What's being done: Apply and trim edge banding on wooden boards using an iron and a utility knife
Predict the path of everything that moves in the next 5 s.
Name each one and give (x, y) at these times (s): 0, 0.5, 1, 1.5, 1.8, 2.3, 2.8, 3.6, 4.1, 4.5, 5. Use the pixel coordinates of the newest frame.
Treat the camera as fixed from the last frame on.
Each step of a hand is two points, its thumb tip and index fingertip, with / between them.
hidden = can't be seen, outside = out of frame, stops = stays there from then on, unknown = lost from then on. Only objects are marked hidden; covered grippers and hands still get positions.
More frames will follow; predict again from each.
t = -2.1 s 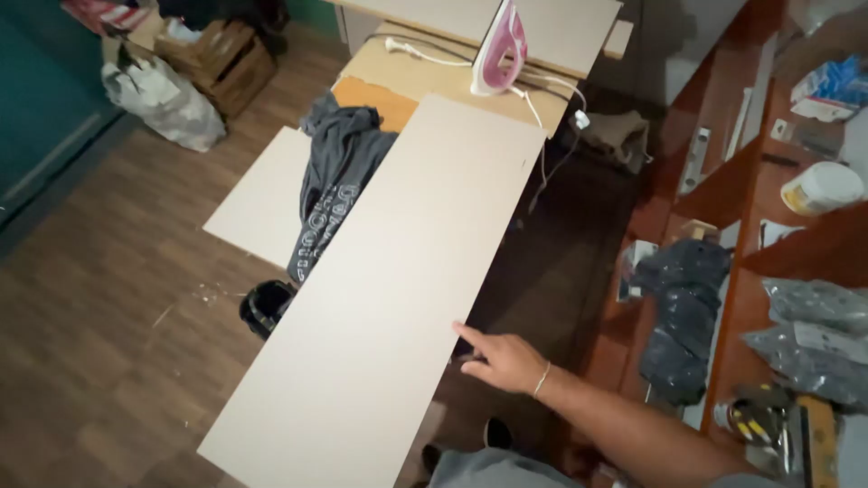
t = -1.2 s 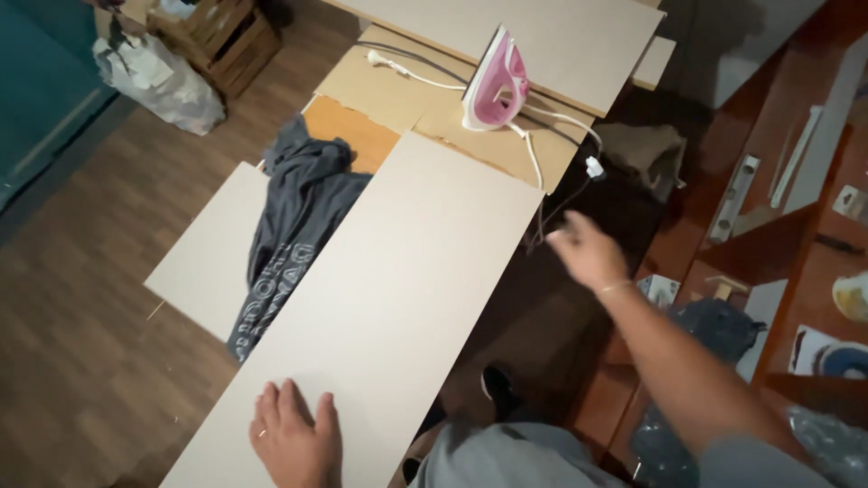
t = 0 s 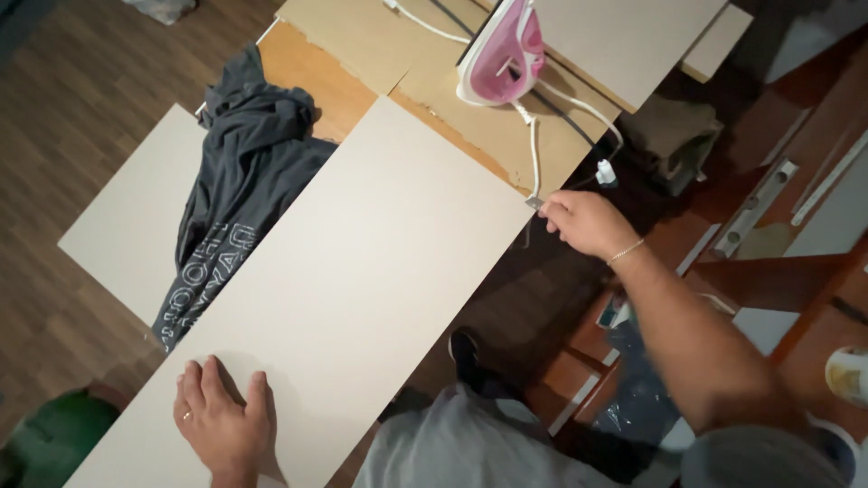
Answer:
long light beige laminated board: (301, 346) (301, 346) (301, 346) (301, 346) (301, 346) (301, 346) (301, 346) (301, 346) (301, 346) (335, 317) (328, 321)
black and orange utility knife: (559, 217) (561, 212) (562, 217) (575, 243) (580, 249) (562, 274) (564, 272) (534, 313) (522, 333) (534, 309) (445, 418)
left hand: (257, 377)/(208, 360) (259, 378)/(212, 360) (259, 376)/(212, 361) (260, 376)/(212, 360) (260, 377)/(213, 360) (260, 377)/(213, 360) (263, 378)/(216, 361) (270, 376)/(218, 363) (272, 379)/(220, 365) outside outside
right hand: (549, 207)/(549, 228) (550, 200)/(563, 224) (550, 204)/(569, 226) (552, 210)/(544, 226) (552, 212)/(542, 226) (527, 236)/(519, 249) (536, 232)/(532, 246) (508, 274)/(500, 274) (490, 293)/(488, 303) (510, 273)/(500, 280) (418, 378)/(416, 384)

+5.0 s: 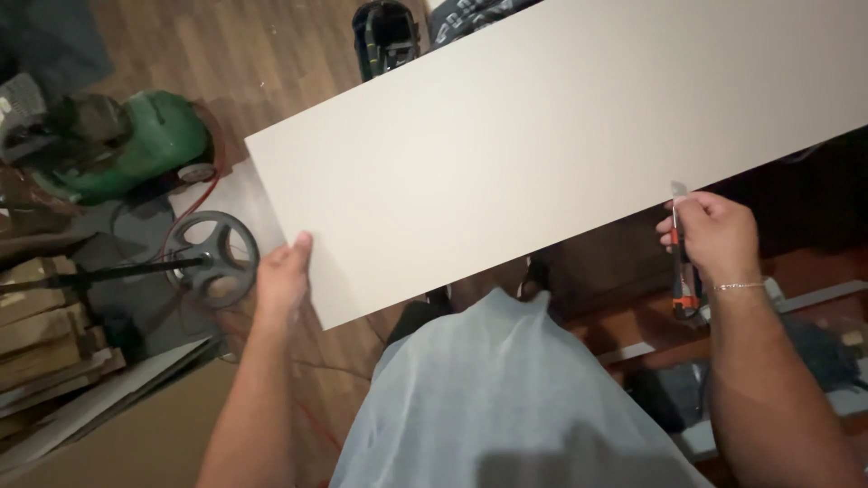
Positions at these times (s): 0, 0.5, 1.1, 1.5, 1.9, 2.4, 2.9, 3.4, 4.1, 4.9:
long light beige laminated board: (545, 125) (540, 132) (515, 137) (500, 140) (545, 125) stops
black and orange utility knife: (682, 253) (501, 308) (456, 319) (619, 290) outside outside outside outside outside outside
left hand: (305, 235)/(314, 254) (315, 237)/(324, 249) (343, 308)/(352, 308) (325, 286)/(310, 261) (473, 265)/(442, 225) (547, 249)/(530, 194) (526, 247)/(523, 196) (527, 252)/(523, 196) (549, 244)/(530, 194) (526, 235)/(533, 207)
right hand: (681, 203)/(665, 210) (516, 264)/(511, 267) (480, 278)/(473, 289) (608, 227)/(592, 236) (856, 139)/(828, 149) outside outside outside outside outside

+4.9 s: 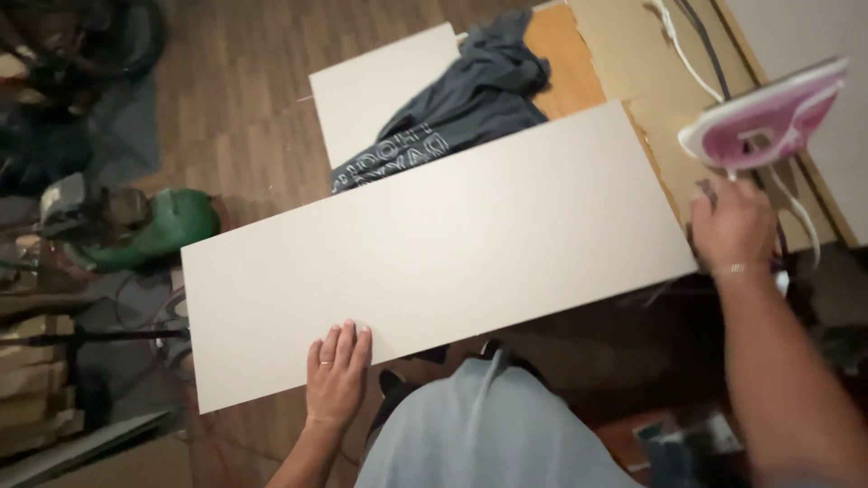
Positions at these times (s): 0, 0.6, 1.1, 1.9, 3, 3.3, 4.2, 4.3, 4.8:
long light beige laminated board: (434, 252) (422, 259) (401, 240) (378, 147) (460, 164) (458, 126) (348, 124) (374, 180) (411, 262)
black and orange utility knife: (719, 217) (743, 231) stops
left hand: (356, 353)/(365, 330) (333, 354)/(333, 342) (260, 335)/(276, 326) (308, 208)/(307, 220) (295, 194)/(316, 189) (285, 111)/(303, 114) outside (281, 33)/(259, 78) (384, 168)/(359, 198)
right hand: (703, 197)/(707, 180) (522, 313)/(501, 292) (502, 272)/(489, 270) (398, 112)/(403, 82) (361, 38)/(429, 41) outside (455, 185)/(427, 180) (460, 243)/(441, 240) (505, 329)/(494, 340)

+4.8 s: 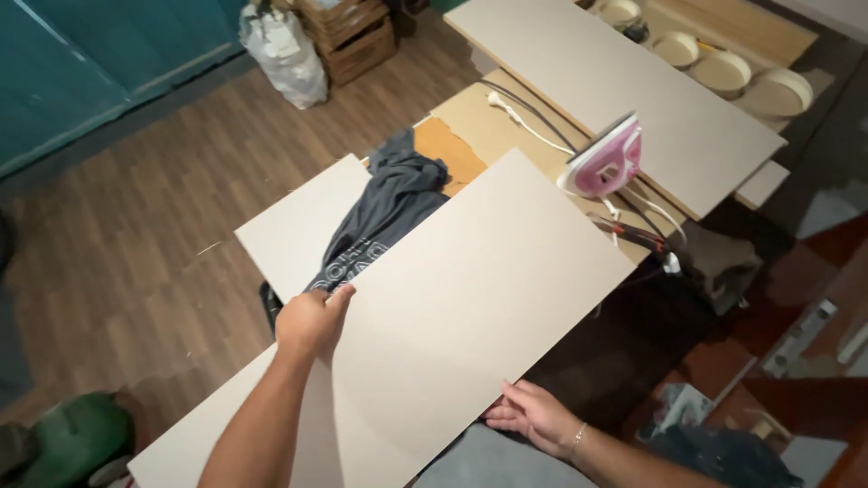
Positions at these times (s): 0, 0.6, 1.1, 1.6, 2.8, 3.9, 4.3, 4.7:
black and orange utility knife: (629, 233) (629, 233) (621, 231) (675, 290) (678, 255) (652, 296) (655, 293) (659, 291)
left hand: (349, 285)/(331, 321) (404, 297)/(380, 273) (447, 310)/(409, 278) (446, 308)/(408, 278) (442, 290)/(407, 265) (500, 281)/(471, 251) (503, 278)/(471, 253) (507, 276)/(473, 254)
right hand: (504, 383)/(500, 398) (521, 360)/(513, 383) (608, 241)/(619, 223) (662, 264)/(661, 267) (649, 257)/(639, 268) (615, 282)/(628, 298) (617, 282)/(631, 301) (624, 285)/(636, 304)

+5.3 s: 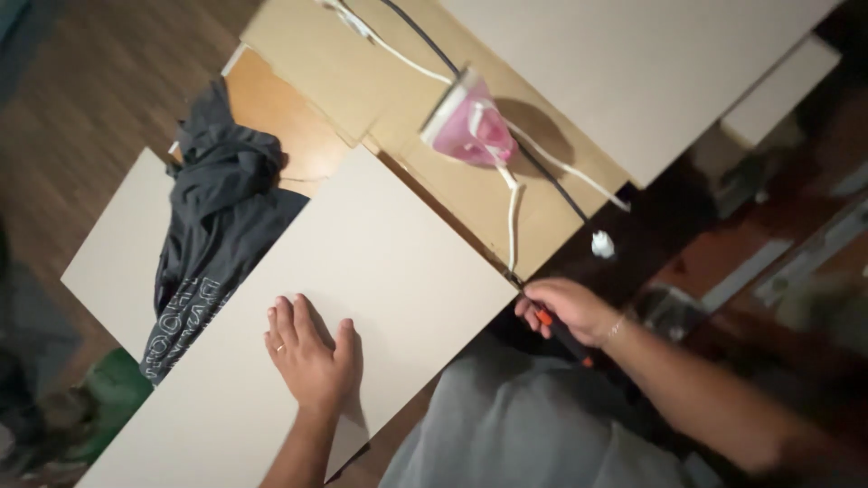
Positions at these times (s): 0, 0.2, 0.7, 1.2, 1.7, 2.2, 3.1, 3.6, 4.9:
black and orange utility knife: (552, 324) (555, 331) (602, 337) (550, 314) (546, 315) (547, 316) (549, 314) (563, 327) (543, 316)
left hand: (345, 324)/(298, 297) (351, 321)/(297, 298) (356, 299)/(301, 285) stops
right hand: (528, 291)/(521, 315) (531, 294)/(522, 313) (571, 320)/(572, 337) (527, 295)/(529, 311) (522, 295)/(524, 314) (522, 297)/(522, 313) (522, 295)/(519, 311) (537, 309)/(531, 321) (515, 292)/(512, 304)

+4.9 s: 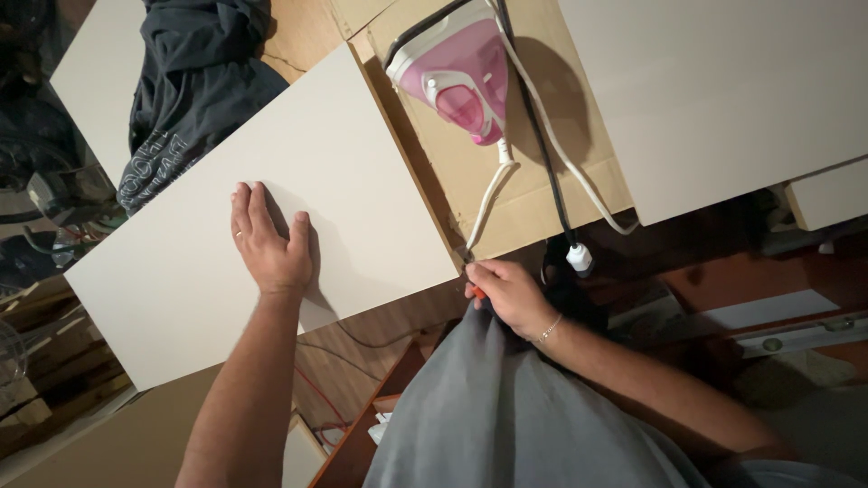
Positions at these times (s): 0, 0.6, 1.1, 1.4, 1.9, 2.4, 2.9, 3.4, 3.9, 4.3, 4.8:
black and orange utility knife: (486, 301) (485, 304) (516, 316) (524, 319) (532, 314) (510, 311) (518, 293) (502, 300) (490, 330) stops
left hand: (306, 216)/(259, 186) (306, 215)/(258, 186) (309, 215)/(259, 188) (306, 221)/(255, 191) (303, 264)/(274, 219) (243, 289)/(206, 255) (242, 290)/(207, 258) (244, 289)/(206, 259) (245, 290)/(206, 259) (242, 295)/(177, 271) (243, 290)/(203, 268)
right hand: (470, 268)/(464, 276) (472, 274)/(464, 288) (511, 277)/(481, 292) (512, 273)/(501, 302) (528, 270)/(517, 281) (486, 283)/(488, 282) (494, 277)/(495, 278) (481, 286)/(483, 292) (465, 287)/(468, 293) (470, 287)/(473, 282) (475, 282)/(479, 274)

